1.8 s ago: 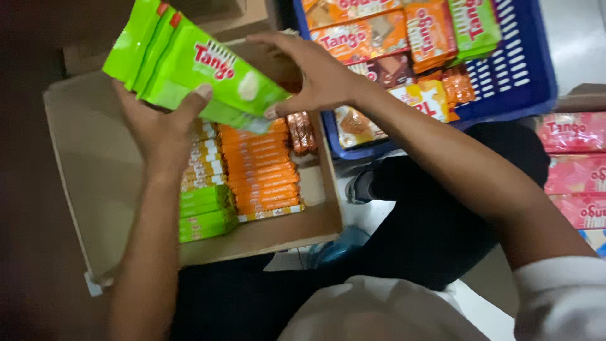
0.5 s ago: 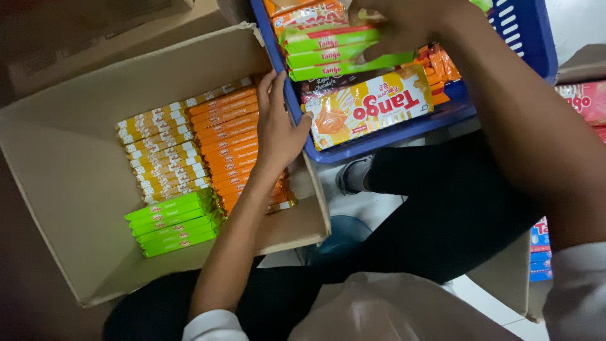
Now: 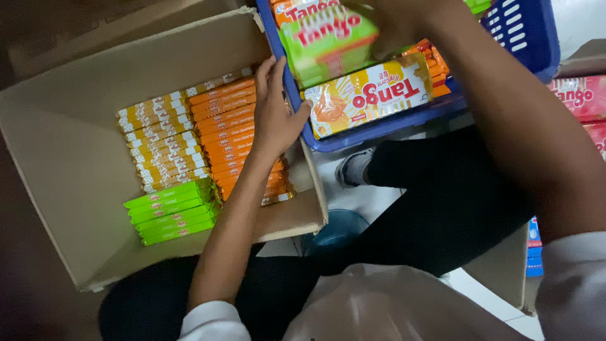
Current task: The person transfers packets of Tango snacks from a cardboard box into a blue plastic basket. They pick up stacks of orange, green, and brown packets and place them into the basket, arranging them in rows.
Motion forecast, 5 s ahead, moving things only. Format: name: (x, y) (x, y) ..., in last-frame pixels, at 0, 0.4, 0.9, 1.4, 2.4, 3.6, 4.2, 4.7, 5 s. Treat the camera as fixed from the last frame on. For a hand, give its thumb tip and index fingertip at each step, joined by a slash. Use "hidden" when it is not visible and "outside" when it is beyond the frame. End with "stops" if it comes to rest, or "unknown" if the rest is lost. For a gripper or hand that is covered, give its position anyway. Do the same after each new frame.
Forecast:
stack of green Tango packets: (336, 40) (341, 54) (341, 55) (361, 45) stops
stack of green Tango packets: (169, 200) (169, 200) (169, 200) (159, 219) (158, 204) outside outside outside (322, 7)
left hand: (307, 108)/(285, 65) (306, 107)/(284, 66) (237, 131)/(230, 98) (193, 219)/(181, 189) (192, 208)/(191, 177) (296, 27)/(238, 10) (321, 67)/(284, 26) (323, 69)/(294, 35) (331, 67)/(295, 31)
right hand: (377, 68)/(347, 8) (326, 60)/(346, 26) (318, 79)/(333, 39) (248, 146)/(249, 139) (254, 165)/(246, 157) (364, 8)/(375, 0) (334, 1)/outside (297, 14)/outside (291, 28)/outside

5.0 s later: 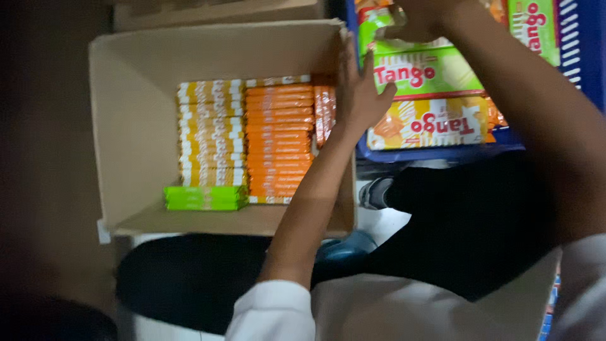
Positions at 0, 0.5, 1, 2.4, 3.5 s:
stack of green Tango packets: (402, 33) hidden hidden (415, 27) (415, 27)
stack of green Tango packets: (204, 197) (204, 197) (200, 193) (295, 36) outside
left hand: (395, 86)/(372, 47) (216, 177)/(220, 145) (225, 192)/(241, 163) (291, 55)/(263, 11) (400, 54)/(379, 27)
right hand: (367, 44)/(402, 26) (309, 133)/(329, 130) (283, 157)/(281, 150) (351, 98)/(342, 19) outside

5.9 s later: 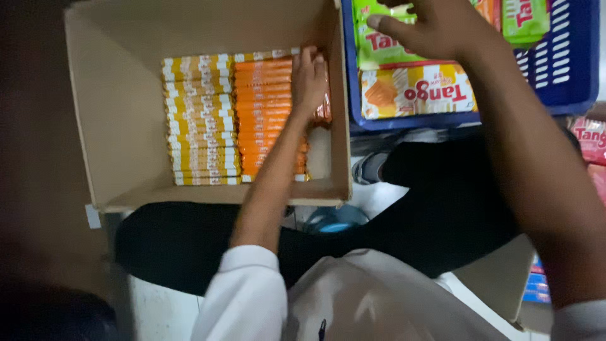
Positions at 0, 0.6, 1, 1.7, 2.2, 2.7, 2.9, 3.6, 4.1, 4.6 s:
stack of orange Tango packets: (321, 95) (318, 84) (316, 81) (309, 82) outside outside outside outside outside outside
left hand: (320, 56)/(316, 42) (312, 112)/(312, 111) (311, 117)/(311, 108) (308, 50)/(316, 48) (511, 65)/(513, 68) (392, 10)/outside (394, 8)/outside (398, 7)/outside (396, 9)/outside outside

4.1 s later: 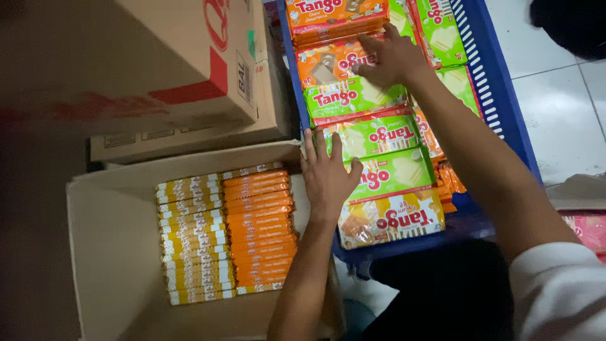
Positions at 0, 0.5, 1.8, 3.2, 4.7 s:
yellow and white Tango packet: (252, 170) (252, 170) (252, 170) (251, 168) (381, 54)
left hand: (355, 164)/(335, 137) (333, 155)/(301, 136) (291, 189)/(282, 173) (296, 168)/(298, 173) (330, 127)/(320, 107)
right hand: (353, 71)/(359, 36) (321, 183)/(323, 182) (312, 216)/(316, 216) (295, 223)/(309, 208) (406, 75)/(413, 60)

